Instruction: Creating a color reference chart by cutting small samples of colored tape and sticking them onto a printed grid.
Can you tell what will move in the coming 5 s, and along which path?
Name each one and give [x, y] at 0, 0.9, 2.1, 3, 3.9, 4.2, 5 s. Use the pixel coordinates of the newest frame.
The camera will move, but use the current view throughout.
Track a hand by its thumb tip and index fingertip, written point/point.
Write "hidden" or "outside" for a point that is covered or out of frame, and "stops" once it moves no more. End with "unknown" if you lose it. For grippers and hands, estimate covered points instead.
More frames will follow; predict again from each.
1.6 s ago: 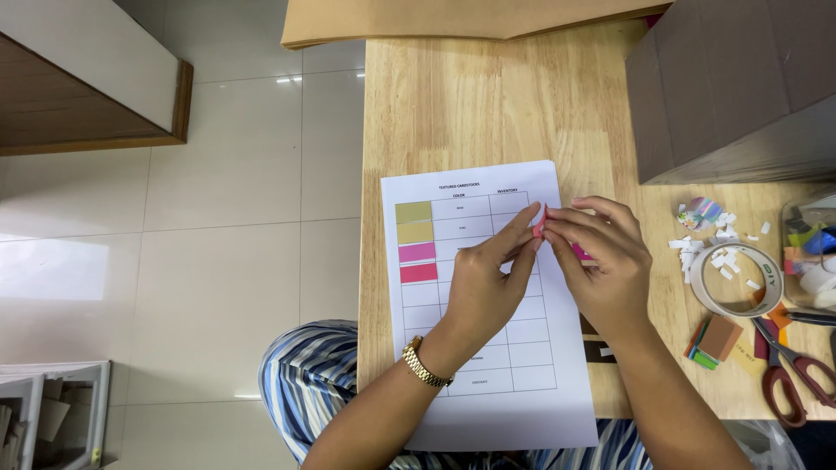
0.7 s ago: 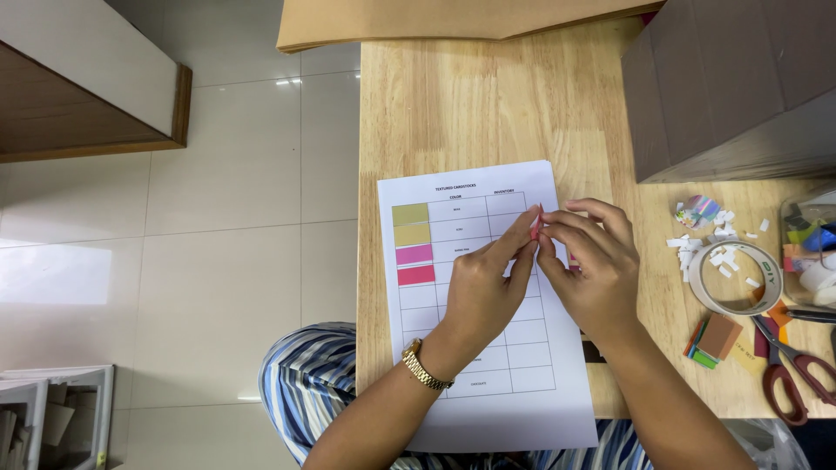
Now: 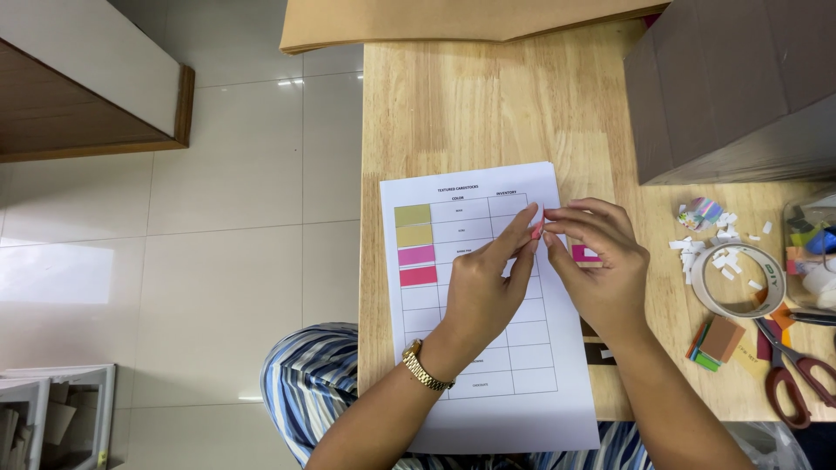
coral pink cardstock swatch: [538, 227] [547, 228] [568, 251] [597, 243] [403, 288] stops
left hand: [530, 247]/[534, 207] [535, 249]/[539, 212] [545, 252]/[551, 233] [505, 251]/[500, 207] [374, 304]/[377, 287] stops
right hand: [547, 232]/[545, 228] [552, 236]/[548, 237] [566, 274]/[568, 228] [590, 258]/[581, 230] [405, 288]/[393, 285] stops

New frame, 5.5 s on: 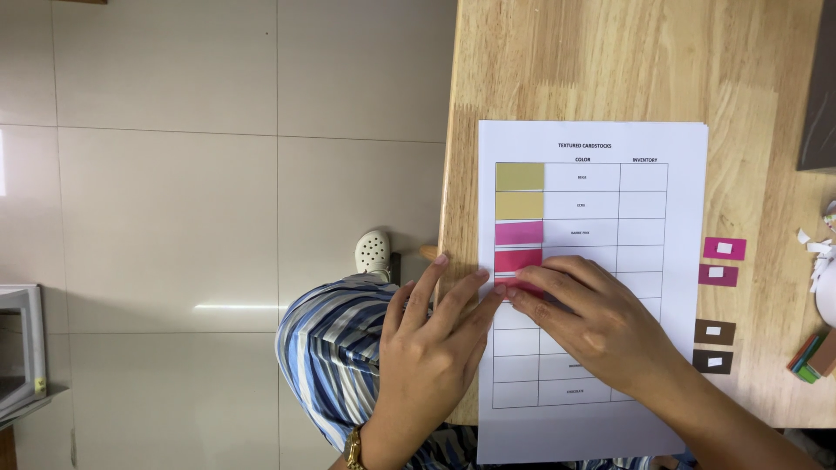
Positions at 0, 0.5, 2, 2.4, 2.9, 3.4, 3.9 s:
coral pink cardstock swatch: [516, 287] [518, 296] [521, 303] stops
hot pink cardstock swatch: [725, 248] [725, 248] [755, 253] [780, 361] outside outside outside
left hand: [483, 314]/[500, 290] [488, 320]/[502, 299] [495, 349]/[510, 326] [495, 349]/[507, 327] outside/[677, 442] outside outside
right hand: [520, 298]/[505, 287] [546, 312]/[545, 300] [776, 268]/[771, 244] [769, 407]/[782, 366] outside outside outside

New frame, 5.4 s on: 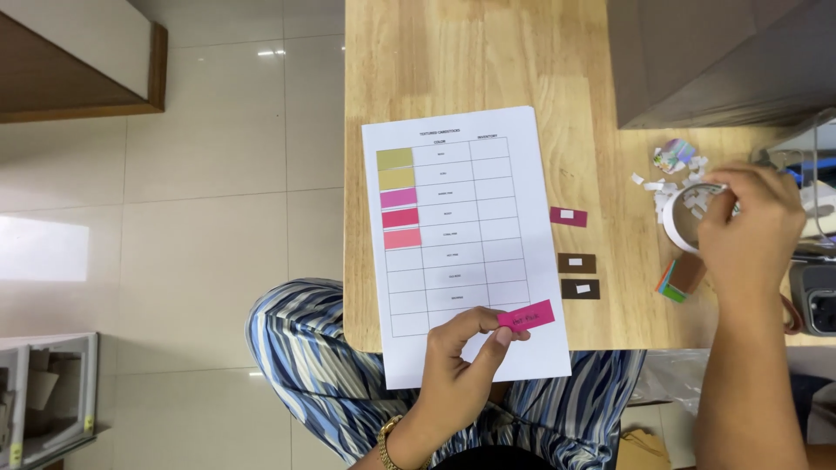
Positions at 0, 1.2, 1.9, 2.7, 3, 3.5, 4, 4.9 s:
hot pink cardstock swatch: [526, 317] [448, 308] [387, 250] [389, 249] [389, 249] [390, 247] [399, 249] [408, 260]
dark rose cardstock swatch: [568, 217] [568, 217] [568, 217] [568, 217] [568, 217] [568, 217] [568, 217] [632, 296]
small white tape backing piece: [567, 214] [567, 214] [567, 214] [567, 214] [567, 214] [567, 214] [567, 214] [635, 295]
left hand: [508, 326]/[524, 335] [422, 316]/[452, 334] [366, 266]/[364, 251] [368, 266]/[370, 251] [368, 266]/[369, 251] [369, 264]/[374, 248] [371, 265]/[376, 251] [396, 284]/[382, 253]
right hand: [733, 192]/[705, 177] [440, 313]/[444, 298] [392, 253]/[386, 246] [397, 251]/[387, 244] [396, 250]/[387, 245] [394, 250]/[386, 242] [420, 253]/[408, 244] [617, 333]/[635, 301]

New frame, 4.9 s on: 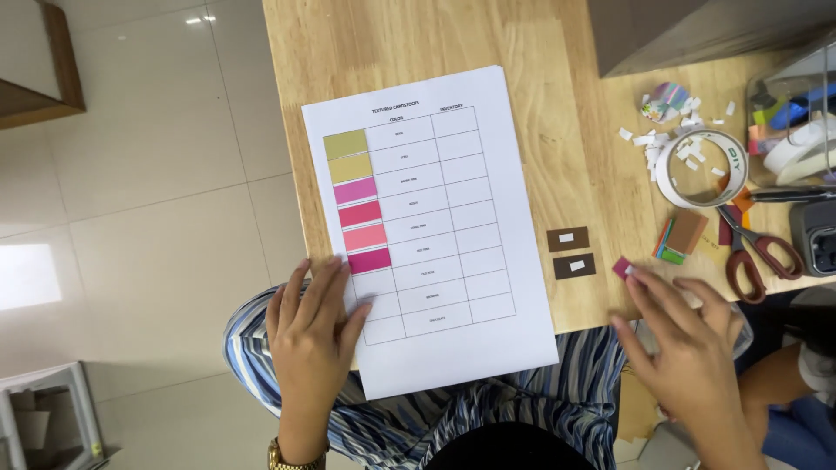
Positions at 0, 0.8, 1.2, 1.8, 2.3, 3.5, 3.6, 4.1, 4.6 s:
dark rose cardstock swatch: [627, 270] [559, 376] [550, 365] [548, 363] [544, 352] [542, 381] [531, 380] [498, 361] [515, 406]
small white tape backing piece: [630, 270] [564, 374] [574, 356] [589, 330] [601, 308] [618, 295] stops
left hand: [369, 302]/[348, 270] [549, 390]/[558, 376] [556, 381]/[557, 369] [553, 374]/[554, 367] [527, 363]/[533, 355] [528, 384]/[536, 382] [518, 380]/[528, 382] [486, 367]/[500, 362] [496, 403]/[495, 352]
right hand: [615, 314]/[631, 279] [576, 389]/[570, 396] [557, 363]/[561, 356] [563, 359]/[557, 350] [623, 301]/[615, 301] [545, 405]/[551, 362] [565, 388]/[571, 340] [616, 257]/[634, 222] [517, 411]/[516, 394]

